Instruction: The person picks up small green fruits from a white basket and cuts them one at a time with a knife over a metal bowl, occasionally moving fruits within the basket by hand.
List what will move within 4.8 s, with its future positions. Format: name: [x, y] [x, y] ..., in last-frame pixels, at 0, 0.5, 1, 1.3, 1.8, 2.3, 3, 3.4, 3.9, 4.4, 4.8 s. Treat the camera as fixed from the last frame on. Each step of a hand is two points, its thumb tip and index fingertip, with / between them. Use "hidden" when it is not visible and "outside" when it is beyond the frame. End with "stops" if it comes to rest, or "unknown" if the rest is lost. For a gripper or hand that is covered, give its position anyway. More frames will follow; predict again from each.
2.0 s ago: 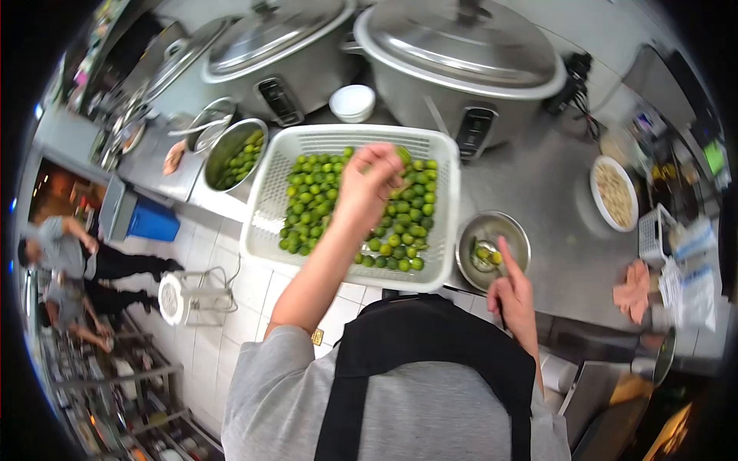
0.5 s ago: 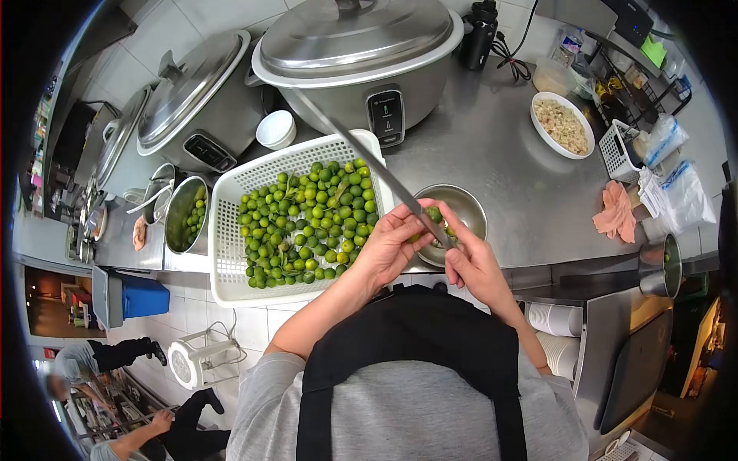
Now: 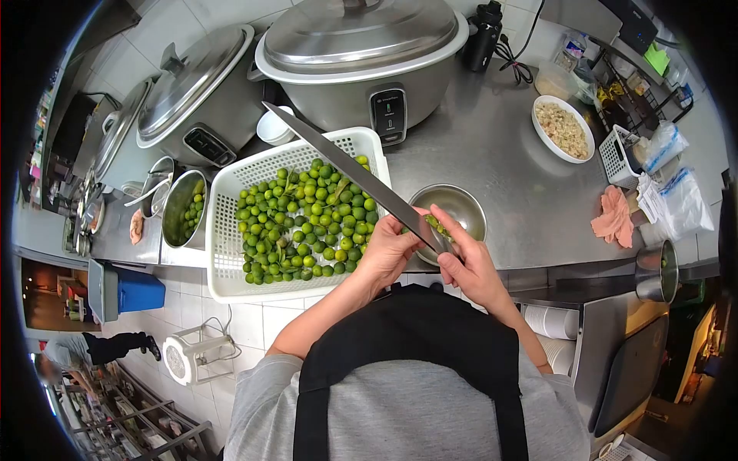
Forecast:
long kitchen knife: [371, 187] [443, 158] [410, 172] [410, 169] [389, 201] [393, 186] [413, 181] [388, 176] [354, 183] [420, 171] [366, 187]
small green lime: [431, 221] [437, 219] [434, 223] [430, 214] [420, 208] [417, 206] hidden hidden hidden hidden hidden
small green lime: hidden hidden hidden hidden hidden [393, 218] [194, 214] [355, 196] [419, 218] [422, 212] [429, 215]
left hand: [425, 226]/[424, 212] [433, 220]/[436, 207] [427, 217]/[433, 213] [422, 213]/[425, 205] [409, 210]/[410, 202] [409, 216]/[405, 200] [184, 209]/[187, 199] [339, 193]/[353, 183] [410, 218]/[414, 209] [414, 212]/[420, 199] [420, 220]/[420, 209]
right hand: [436, 258]/[438, 208] [464, 230]/[444, 204] [450, 241]/[446, 207] [452, 238]/[450, 207] [444, 262]/[458, 217] [440, 249]/[451, 210] [444, 232]/[445, 206] [427, 233]/[428, 197] [422, 255]/[428, 202] [454, 230]/[445, 205] [431, 252]/[440, 204]

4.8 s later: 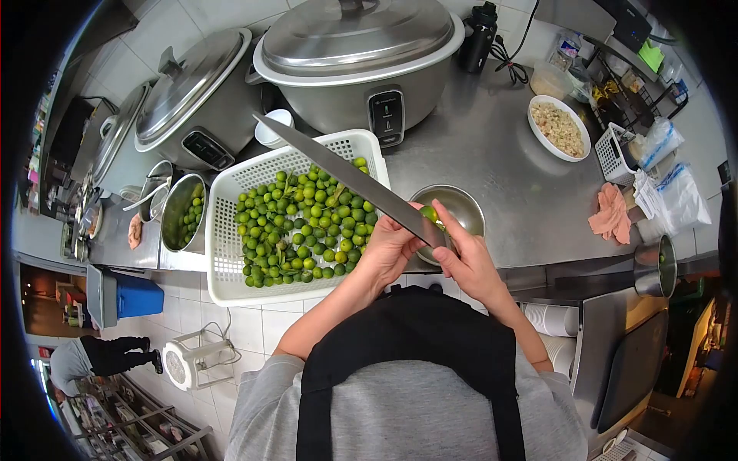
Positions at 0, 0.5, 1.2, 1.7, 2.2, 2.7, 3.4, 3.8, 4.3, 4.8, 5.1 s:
long kitchen knife: [367, 188] [404, 206] [421, 197] [415, 195] [420, 189] [422, 188] [403, 158] [389, 173] [399, 199] [392, 184] [427, 181]
small green lime: [429, 214] [416, 207] [181, 207] hidden hidden hidden hidden hidden hidden hidden hidden
small green lime: hidden hidden hidden hidden hidden [252, 205] [428, 211] [431, 207] [411, 198] [398, 203] [192, 177]
small green lime: hidden hidden hidden hidden hidden [260, 214] [342, 213] [408, 214] [393, 212] [377, 210] [345, 199]
small green lime: hidden hidden hidden hidden hidden [249, 217] [403, 243] [398, 238] [391, 232] hidden hidden
small green lime: hidden hidden hidden hidden hidden [257, 228] [398, 257] [407, 254] [390, 249] [348, 238] [325, 231]
left hand: [420, 220]/[420, 209] [407, 213]/[408, 207] [185, 209]/[176, 206] [274, 210]/[259, 194] [281, 216]/[267, 202] [241, 193]/[259, 204] [424, 218]/[431, 207] [427, 211]/[427, 201] [402, 202]/[406, 197] [399, 208]/[393, 199] [186, 179]/[193, 184]
right hand: [432, 251]/[440, 203] [452, 260]/[463, 224] [455, 240]/[456, 214] [449, 238]/[451, 214] [459, 242]/[464, 213] [458, 236]/[459, 207] [445, 232]/[434, 197] [441, 243]/[446, 202] [449, 261]/[458, 219] [439, 244]/[438, 207] [455, 238]/[454, 211]

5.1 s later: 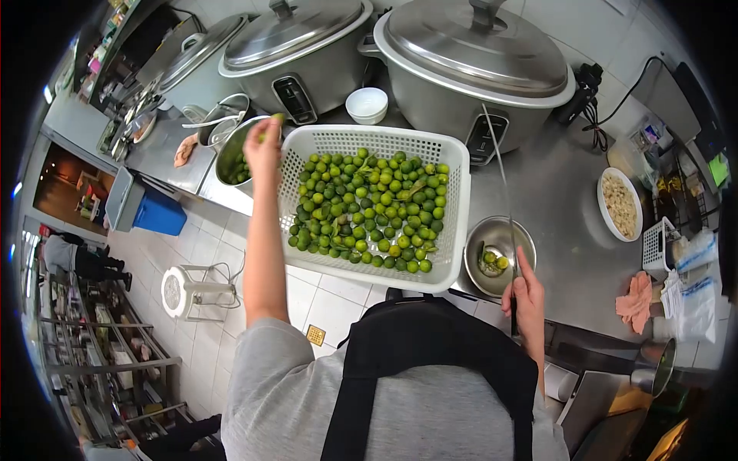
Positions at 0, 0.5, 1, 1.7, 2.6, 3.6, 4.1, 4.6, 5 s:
long kitchen knife: [509, 212] [499, 195] [479, 189] [484, 187] [494, 216] [495, 197] [497, 197] [483, 193] [483, 221]
small green lime: [436, 200] [393, 168] [504, 239] [510, 240] [508, 232] hidden hidden hidden hidden
small green lime: hidden hidden hidden hidden hidden [476, 228] [506, 241] [510, 240] [494, 216]
small green lime: [405, 223] [373, 201] [473, 259] [481, 267] [474, 255] [481, 249] [485, 247] [487, 241] [432, 211]
left hand: [272, 119]/[276, 125] [381, 173]/[389, 154] [499, 246]/[508, 228] [506, 247]/[508, 238] [498, 229]/[499, 224] [478, 229]/[484, 223] [502, 255]/[505, 237] [502, 243]/[507, 229] [486, 215]/[489, 209]
right hand: [517, 273]/[519, 248] [509, 260]/[512, 231] [505, 274]/[519, 234] [509, 278]/[528, 236] [513, 285]/[535, 254] [512, 262]/[513, 231] [515, 271]/[519, 238] [512, 275]/[524, 236] [510, 289]/[527, 256]

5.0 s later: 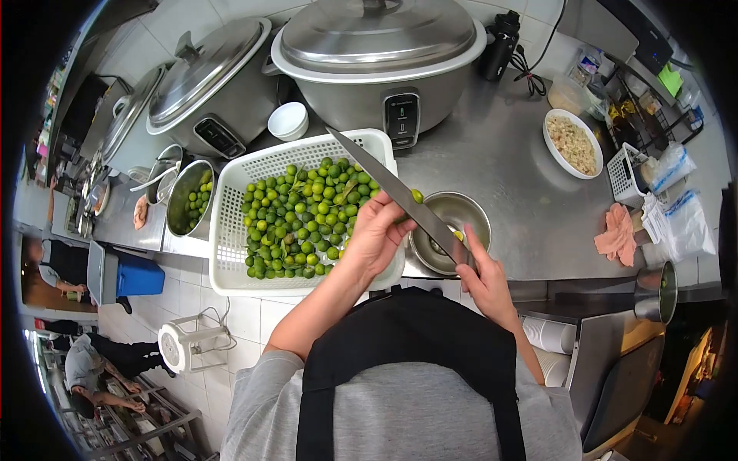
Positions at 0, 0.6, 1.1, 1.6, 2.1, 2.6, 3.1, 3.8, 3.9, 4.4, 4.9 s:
long kitchen knife: [411, 205] [420, 193] [431, 193] [384, 178] [408, 174] [401, 177] [415, 202] [456, 199] [456, 197] [444, 197] [451, 200]
small green lime: [415, 197] [274, 157] hidden hidden hidden hidden hidden hidden hidden hidden hidden
small green lime: [354, 211] [272, 196] [224, 188] [427, 218] [430, 221] [440, 216] [420, 201] [179, 179] hidden hidden hidden
left hand: [406, 199]/[408, 192] [271, 163]/[267, 158] [216, 188]/[222, 180] [412, 220]/[425, 204] [427, 225]/[427, 209] [431, 221]/[434, 208] [412, 205]/[412, 199] [184, 177]/[171, 173] [184, 185]/[171, 180] [279, 200]/[274, 191] [319, 231]/[304, 200]
right hand: [457, 265]/[470, 226] [457, 254]/[454, 223] [458, 250]/[455, 224] [437, 255]/[441, 209] [445, 246]/[441, 209] [447, 251]/[450, 208] [460, 269]/[471, 232] [475, 254]/[478, 230] [474, 253]/[476, 230] [465, 252]/[466, 229] [472, 255]/[472, 230]

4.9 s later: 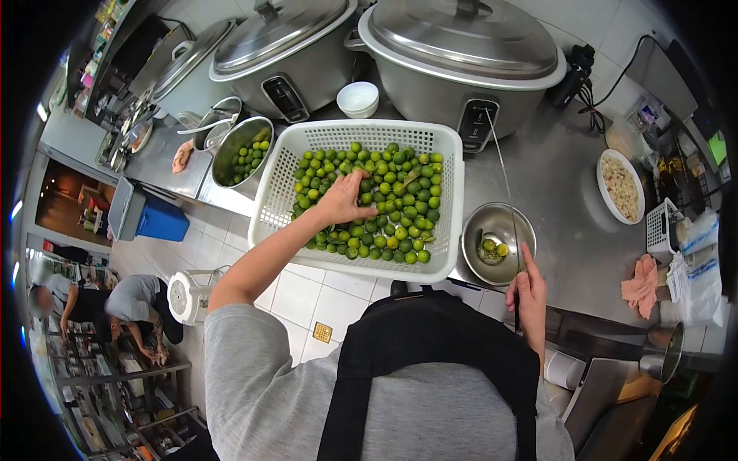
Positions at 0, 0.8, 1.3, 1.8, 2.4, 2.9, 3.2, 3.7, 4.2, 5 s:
long kitchen knife: [512, 212] [505, 206] [508, 200] [508, 192] [505, 181] [469, 185] [472, 203] [480, 196] [506, 201] [465, 178]
small green lime: hidden [376, 195] [455, 207] [506, 237] [506, 225] [504, 231] [499, 225] [494, 214] hidden hidden
small green lime: hidden hidden [437, 216] [484, 240] [487, 240] [478, 232] [472, 228] [462, 220] [284, 154] [495, 222]
small green lime: hidden hidden [439, 234] [464, 263] [475, 262] [473, 269] [467, 265] [454, 251] [288, 162] hidden
left hand: [373, 213]/[364, 179] [380, 205]/[378, 191] [445, 184]/[470, 191] [504, 247]/[512, 227] [504, 222]/[508, 214] [500, 232]/[499, 225] [490, 225]/[494, 221] [485, 221]/[481, 207] [270, 148]/[279, 137] [486, 220]/[493, 208]
right hand: [521, 269]/[524, 245] [518, 266]/[521, 241] [519, 259]/[520, 231] [524, 268]/[524, 232] [519, 265]/[530, 228] [503, 271]/[521, 228] [504, 280]/[526, 243] [508, 273]/[522, 238] [519, 263]/[521, 238] [503, 266]/[513, 222]

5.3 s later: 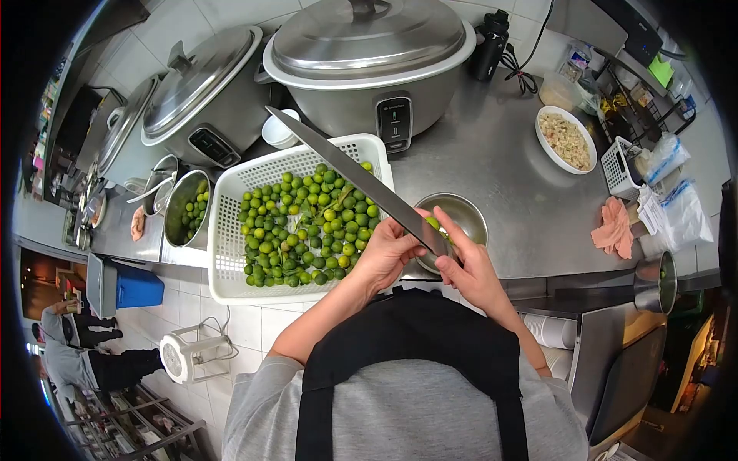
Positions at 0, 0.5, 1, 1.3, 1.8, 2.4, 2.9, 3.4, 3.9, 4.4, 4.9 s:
long kitchen knife: [374, 188] [421, 186] [403, 206] [390, 198] [408, 195] [404, 189] [358, 194] [365, 191] [404, 194] [447, 192] [448, 193]
small green lime: [431, 224] [436, 220] [416, 208] [413, 212] [199, 179] hidden hidden hidden hidden hidden hidden
small green lime: hidden hidden hidden [387, 224] [211, 197] [331, 188] [422, 224] [428, 217] [424, 213] [183, 189] hidden
left hand: [423, 230]/[426, 214] [431, 224]/[434, 212] [403, 212]/[407, 203] [408, 223]/[401, 207] [188, 184]/[198, 180] [321, 193]/[324, 174] [417, 231]/[415, 217] [421, 219]/[420, 209] [415, 220]/[412, 207] [182, 195]/[177, 190] [221, 183]/[208, 170]
right hand: [434, 260]/[442, 210] [457, 243]/[454, 209] [451, 265]/[466, 224] [439, 258]/[453, 217] [441, 252]/[444, 219] [441, 247]/[443, 213] [424, 260]/[433, 209] [431, 256]/[450, 205] [446, 255]/[459, 216] [474, 247]/[478, 221] [472, 243]/[478, 219]

